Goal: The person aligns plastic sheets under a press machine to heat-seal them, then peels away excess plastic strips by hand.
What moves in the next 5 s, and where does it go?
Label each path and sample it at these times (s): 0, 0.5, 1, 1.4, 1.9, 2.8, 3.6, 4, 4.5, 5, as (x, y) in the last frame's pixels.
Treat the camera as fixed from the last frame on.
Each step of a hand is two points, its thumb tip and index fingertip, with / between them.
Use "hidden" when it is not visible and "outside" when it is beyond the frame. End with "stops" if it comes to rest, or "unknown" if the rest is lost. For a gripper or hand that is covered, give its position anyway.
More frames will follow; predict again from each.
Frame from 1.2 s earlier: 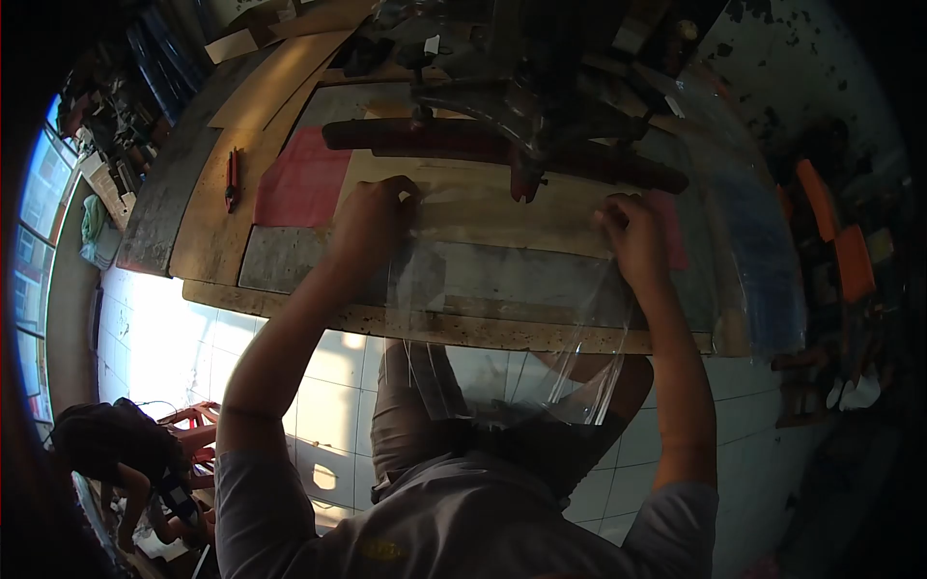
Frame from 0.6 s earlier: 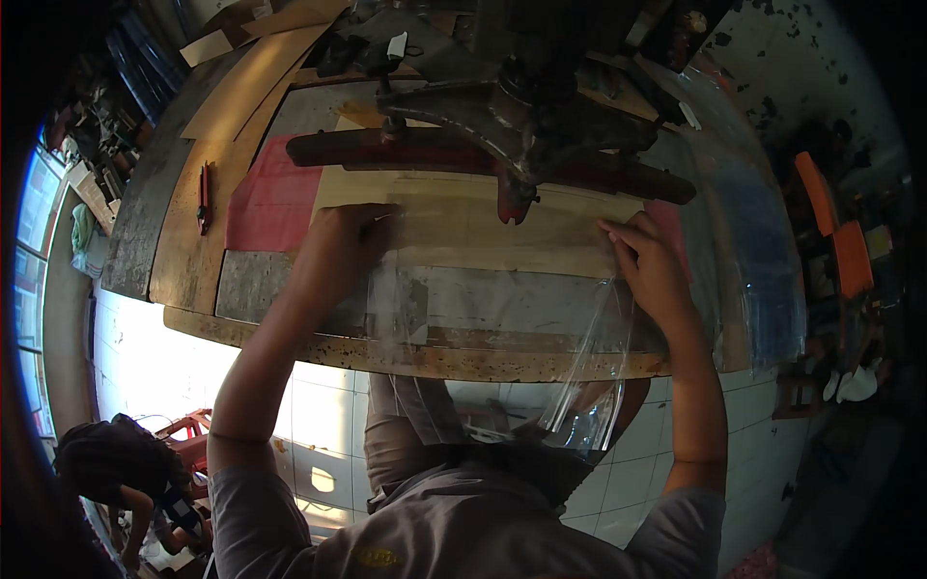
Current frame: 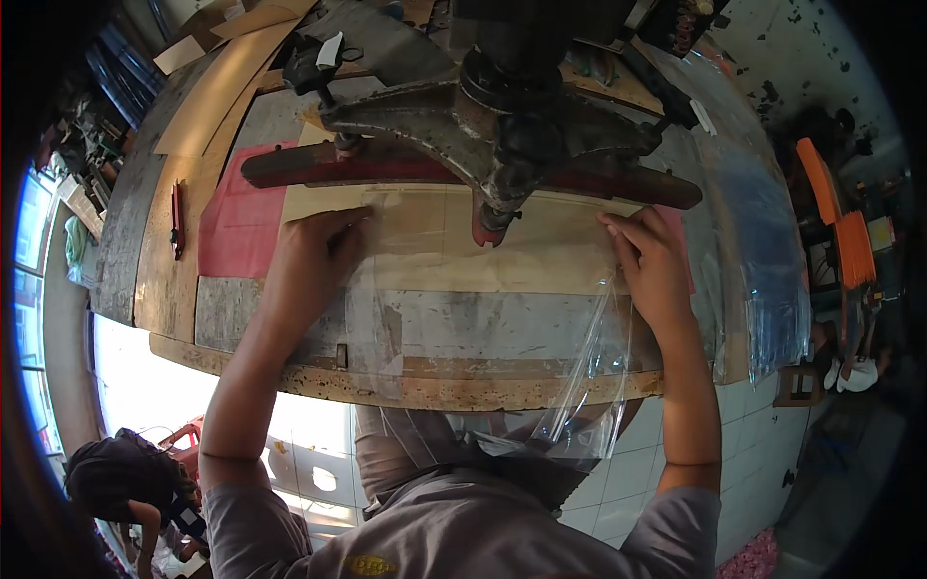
clear plastic sheet: (485, 324) (486, 325) (477, 324) (478, 324) (480, 323) (484, 339) (492, 342) (494, 341) (488, 325) (482, 321)
left hand: (358, 228)/(364, 210) (353, 231)/(358, 212) (353, 230)/(359, 213) (352, 230)/(360, 211) (355, 230)/(353, 219) (359, 239)/(345, 226) (368, 249)/(344, 227) (370, 243)/(350, 220) (370, 213)/(349, 204) (367, 214)/(354, 225)

